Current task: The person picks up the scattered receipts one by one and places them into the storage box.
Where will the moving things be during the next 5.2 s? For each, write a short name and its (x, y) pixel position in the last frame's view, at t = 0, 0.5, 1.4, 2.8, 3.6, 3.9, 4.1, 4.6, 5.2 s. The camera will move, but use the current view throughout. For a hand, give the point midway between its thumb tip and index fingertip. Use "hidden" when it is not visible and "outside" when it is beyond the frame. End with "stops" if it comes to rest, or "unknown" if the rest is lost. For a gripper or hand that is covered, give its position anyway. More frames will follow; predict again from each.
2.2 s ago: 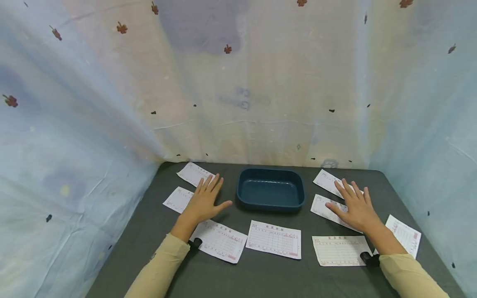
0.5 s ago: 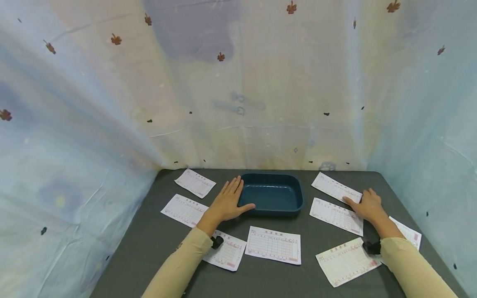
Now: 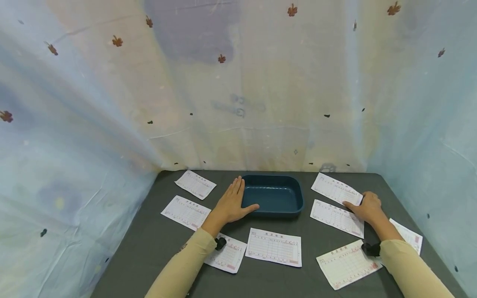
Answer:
white printed receipt: (337, 190) (336, 189) (329, 182) (295, 181) (273, 189) (271, 191) (270, 192) (269, 195) (269, 202)
right hand: (356, 201) (356, 201) (349, 189) (314, 184) (291, 188) (288, 189) (286, 190) (285, 191) (294, 187)

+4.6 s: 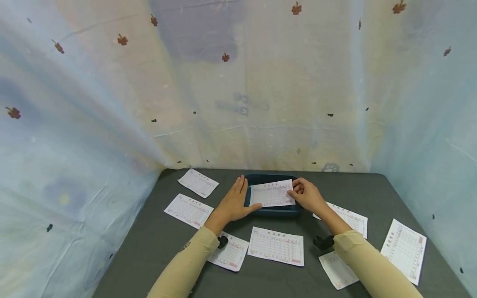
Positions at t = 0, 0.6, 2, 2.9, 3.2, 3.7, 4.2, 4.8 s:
white printed receipt: (346, 218) (346, 218) (346, 218) (339, 218) (340, 218) (340, 218) (339, 216) (338, 207)
right hand: (288, 190) (296, 186) (356, 209) (356, 218) (355, 219) (356, 219) (357, 213) (358, 203)

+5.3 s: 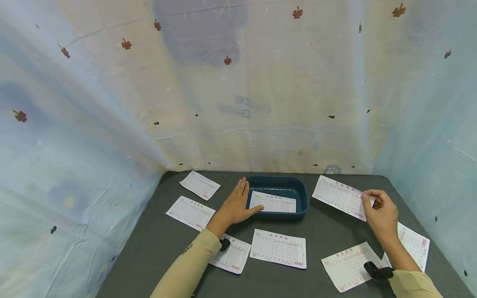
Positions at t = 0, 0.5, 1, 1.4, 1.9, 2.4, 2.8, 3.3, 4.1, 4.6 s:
white printed receipt: (341, 198) (333, 190) (314, 191) (303, 192) (289, 193) (282, 194) (277, 197) (275, 200) stops
right hand: (363, 196) (356, 189) (335, 185) (320, 185) (304, 187) (295, 186) (290, 189) (286, 192) (287, 193) (295, 199)

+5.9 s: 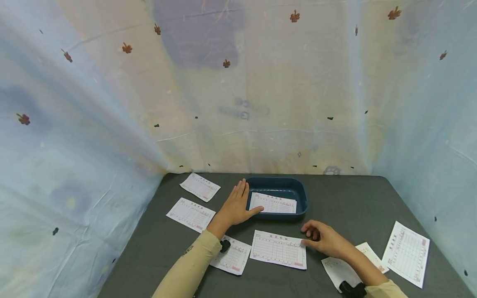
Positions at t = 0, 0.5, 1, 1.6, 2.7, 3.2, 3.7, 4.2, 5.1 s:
white printed receipt: (279, 249) (279, 249) (279, 249) (279, 248) (301, 236) (309, 225) (308, 210) (302, 199) (287, 197)
right hand: (299, 239) (296, 247) (296, 251) (299, 246) (315, 219) (326, 209) (328, 198) (323, 189) (305, 187)

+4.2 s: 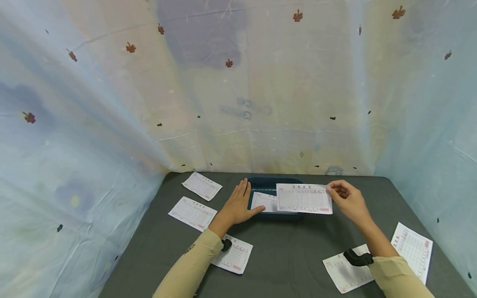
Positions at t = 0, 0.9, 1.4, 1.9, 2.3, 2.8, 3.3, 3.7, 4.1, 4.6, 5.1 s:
white printed receipt: (304, 199) (289, 197) (280, 199) (276, 201) stops
right hand: (325, 189) (307, 187) (296, 188) (291, 191) (290, 194) (291, 193) (306, 198) (322, 206) (334, 216) (345, 231) (355, 244)

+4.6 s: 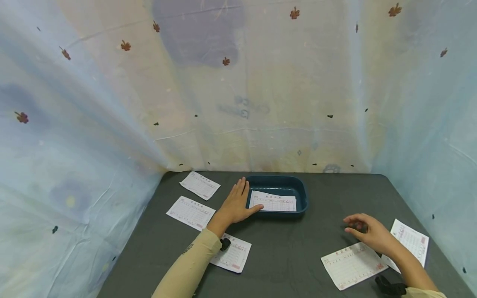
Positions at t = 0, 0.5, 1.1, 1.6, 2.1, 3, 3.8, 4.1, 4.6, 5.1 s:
cream printed receipt: (353, 265) (353, 265) (355, 264) (357, 264) (355, 263) (340, 227) (333, 204) (323, 199) (299, 195) (284, 193)
right hand: (343, 228) (352, 241) (355, 248) (357, 251) (355, 245) (353, 216) (350, 195) (338, 190) (314, 186) (298, 183)

